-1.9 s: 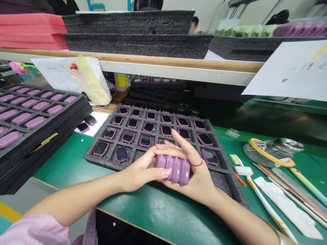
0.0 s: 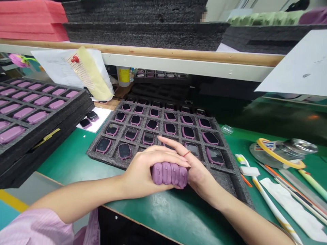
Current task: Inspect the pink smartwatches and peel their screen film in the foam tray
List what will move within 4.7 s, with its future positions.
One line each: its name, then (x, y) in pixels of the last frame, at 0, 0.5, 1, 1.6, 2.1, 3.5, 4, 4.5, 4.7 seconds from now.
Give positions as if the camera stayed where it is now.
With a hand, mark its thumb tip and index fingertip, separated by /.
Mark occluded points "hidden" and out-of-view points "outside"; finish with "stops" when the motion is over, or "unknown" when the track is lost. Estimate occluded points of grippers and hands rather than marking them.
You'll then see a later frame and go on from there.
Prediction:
pink smartwatch: (182, 177) (191, 174) (188, 177) (173, 164) (172, 163) (172, 169) (171, 166) (195, 172) (196, 177)
pink smartwatch: (175, 174) (182, 170) (179, 173) (162, 163) (159, 163) (160, 166) (156, 166) (154, 150) (164, 157)
pink smartwatch: (167, 173) (173, 168) (170, 170) (154, 162) (152, 163) (154, 163) (151, 165) (148, 155) (155, 161)
pink smartwatch: (157, 174) (163, 165) (161, 167) (146, 161) (146, 162) (148, 159) (146, 162) (143, 158) (148, 164)
left hand: (187, 189)/(189, 170) (186, 207)/(166, 129) (190, 195)/(189, 163) (171, 157)/(182, 157) (164, 153)/(180, 156) (171, 163)/(174, 158) (159, 151)/(179, 160) (158, 136)/(165, 144) (163, 141)/(174, 149)
right hand: (183, 174)/(159, 138) (158, 177)/(188, 125) (158, 178)/(184, 133) (162, 176)/(168, 151) (207, 150)/(211, 160) (161, 181)/(165, 150) (167, 175)/(171, 150) (198, 172)/(195, 159) (198, 171)/(197, 157)

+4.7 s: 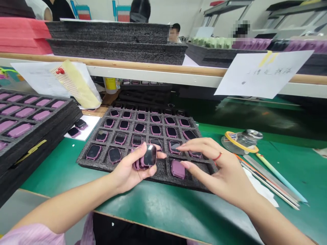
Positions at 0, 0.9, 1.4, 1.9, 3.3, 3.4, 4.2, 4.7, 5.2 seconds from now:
pink smartwatch: (150, 155) (150, 160) (150, 160) (150, 160) (154, 166) stops
pink smartwatch: (142, 160) (139, 164) (139, 164) (140, 164) (146, 153) (146, 158) (150, 162) stops
clear screen film: hidden (169, 136) (163, 136) (151, 158) hidden hidden hidden hidden hidden
clear screen film: hidden hidden hidden hidden hidden hidden hidden (172, 136) (153, 131)
left hand: (147, 141)/(157, 148) (146, 143)/(161, 152) (145, 143)/(161, 152) (144, 143)/(161, 153) (142, 137)/(153, 145) (143, 138)/(155, 148) (147, 142)/(155, 158) (148, 143)/(162, 155) (146, 142)/(161, 155)
right hand: (178, 164)/(175, 152) (187, 129)/(187, 134) (172, 145)/(171, 145) (161, 175)/(145, 171) (152, 164)/(154, 152) (150, 167)/(153, 157) (147, 171)/(152, 167) (184, 132)/(186, 139) (155, 160)/(158, 142)

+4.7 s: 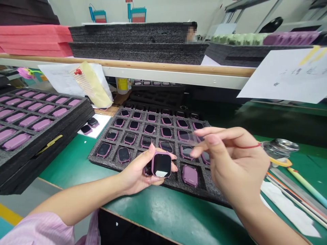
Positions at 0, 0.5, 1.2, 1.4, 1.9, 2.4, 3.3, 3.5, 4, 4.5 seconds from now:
pink smartwatch: (162, 165) (161, 164) (161, 164) (162, 165) (161, 165) (161, 165) (161, 165) (161, 163) (161, 164) (218, 172)
clear screen film: (188, 140) (167, 132) (170, 128) (188, 129) (162, 165) (170, 154) (162, 164) (162, 163) hidden hidden
left hand: (160, 144)/(175, 159) (159, 143)/(174, 158) (160, 143)/(174, 157) (160, 145)/(175, 158) (160, 146)/(173, 159) (159, 145)/(169, 162) (159, 145)/(171, 160) (158, 144)/(170, 159) (160, 143)/(167, 162) (157, 138)/(159, 164)
right hand: (203, 135)/(204, 143) (167, 163)/(171, 145) (186, 143)/(177, 135) (198, 139)/(202, 136) (189, 186)/(165, 178) (182, 176)/(171, 167) (181, 187)/(163, 177) (169, 179)/(158, 178) (161, 171)/(163, 151) (213, 179)/(211, 163)

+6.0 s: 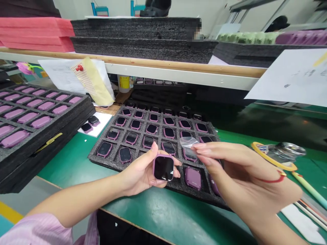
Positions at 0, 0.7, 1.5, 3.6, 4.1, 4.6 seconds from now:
clear screen film: (189, 142) (165, 169) hidden hidden hidden hidden
left hand: (163, 143)/(178, 165) (165, 144)/(167, 165) (163, 142)/(164, 162) unknown
right hand: (198, 154)/(197, 153) (159, 183)/(160, 158) (164, 171)/(163, 152) (296, 129)/(310, 128) (297, 124)/(299, 123) (268, 129)/(277, 116)

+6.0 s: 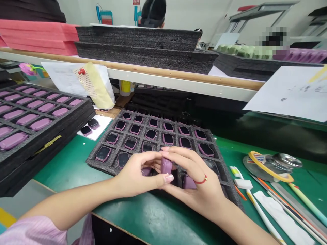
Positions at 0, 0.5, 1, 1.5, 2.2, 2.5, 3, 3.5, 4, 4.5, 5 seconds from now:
pink smartwatch: (166, 165) (167, 169) (169, 168) (170, 172) (169, 167) (166, 167) (165, 174) (166, 167) stops
clear screen film: hidden hidden hidden hidden hidden hidden hidden (166, 167) (169, 171) (199, 146) (199, 151)
left hand: (175, 179)/(174, 166) (175, 183)/(172, 173) (177, 185)/(176, 167) (170, 179)/(184, 160) (179, 190)/(174, 171) (177, 186)/(173, 166) (165, 174)/(177, 160) (163, 166)/(174, 168) (161, 160)/(173, 173) (164, 161)/(183, 164) (161, 158)/(182, 160)
right hand: (161, 176)/(160, 155) (163, 167)/(160, 163) (181, 148)/(165, 147) (172, 168)/(167, 146) (165, 174)/(173, 147) (163, 175)/(168, 150) (185, 162)/(190, 154) (168, 176)/(172, 174) (168, 182)/(175, 175) (218, 144)/(219, 155) (207, 163)/(210, 162)

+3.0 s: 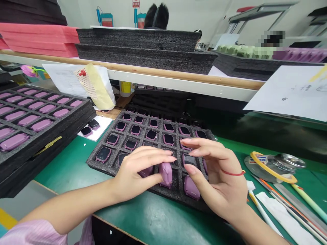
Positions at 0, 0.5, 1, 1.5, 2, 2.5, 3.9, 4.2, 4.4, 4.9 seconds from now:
pink smartwatch: (166, 175) (166, 168) (169, 171) (169, 171) (168, 169) (170, 171) (5, 148) outside outside outside
clear screen film: hidden (166, 167) (169, 171) (200, 146) (199, 151) (171, 171) hidden hidden hidden hidden
left hand: (166, 174)/(178, 161) (163, 166)/(174, 169) (162, 160)/(173, 173) (164, 162)/(184, 165) (161, 159)/(182, 161) (162, 163)/(180, 161) (21, 151)/(22, 140) outside outside (107, 150)/(108, 145)
right hand: (186, 162)/(191, 154) (168, 176)/(173, 174) (168, 183)/(175, 175) (218, 144)/(219, 155) (207, 164)/(210, 162) (194, 199)/(169, 188) unknown

